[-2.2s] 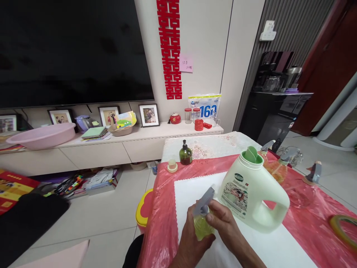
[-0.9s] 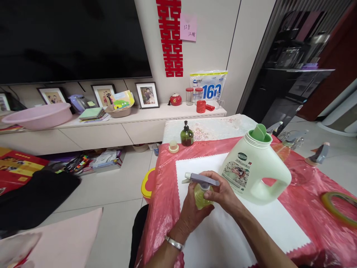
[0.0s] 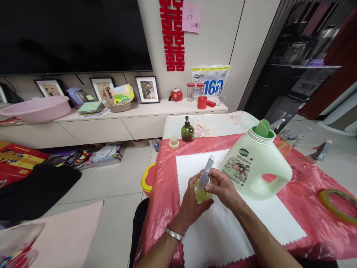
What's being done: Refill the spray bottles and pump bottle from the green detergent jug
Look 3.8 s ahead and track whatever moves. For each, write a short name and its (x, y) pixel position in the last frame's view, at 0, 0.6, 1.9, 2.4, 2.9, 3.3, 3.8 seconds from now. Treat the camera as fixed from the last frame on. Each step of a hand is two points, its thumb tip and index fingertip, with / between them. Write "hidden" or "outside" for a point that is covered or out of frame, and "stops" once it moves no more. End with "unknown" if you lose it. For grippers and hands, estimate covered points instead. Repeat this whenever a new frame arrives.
yellow spray bottle with grey trigger: (202, 189) (203, 189) (213, 191) (209, 192) (232, 206) (328, 204) (317, 190)
right hand: (205, 187)/(199, 176) (205, 185)/(198, 177) (211, 208)/(210, 172) (206, 206)/(213, 181) (222, 222)/(232, 189) (312, 205)/(325, 195) (316, 185)/(320, 180)

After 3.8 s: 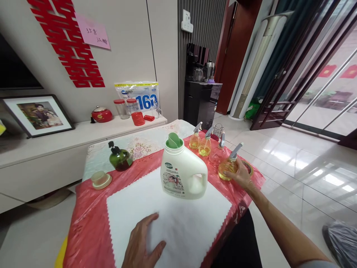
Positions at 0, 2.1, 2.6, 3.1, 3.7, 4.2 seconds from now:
dark green pump bottle: (121, 159) (121, 159) (128, 183) (141, 224) (139, 228) (142, 227)
black pump head with tube: (113, 147) (112, 147) (120, 171) (134, 213) (128, 221) (127, 221)
left hand: (160, 236)/(156, 216) (129, 159)/(111, 152) unknown

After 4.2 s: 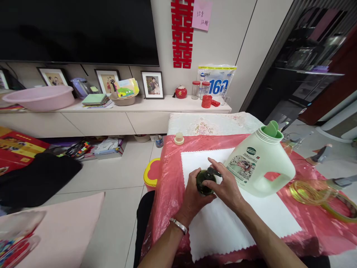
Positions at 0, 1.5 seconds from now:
black pump head with tube: (212, 172) (213, 128)
right hand: (206, 181)/(207, 158) (211, 133)/(210, 127)

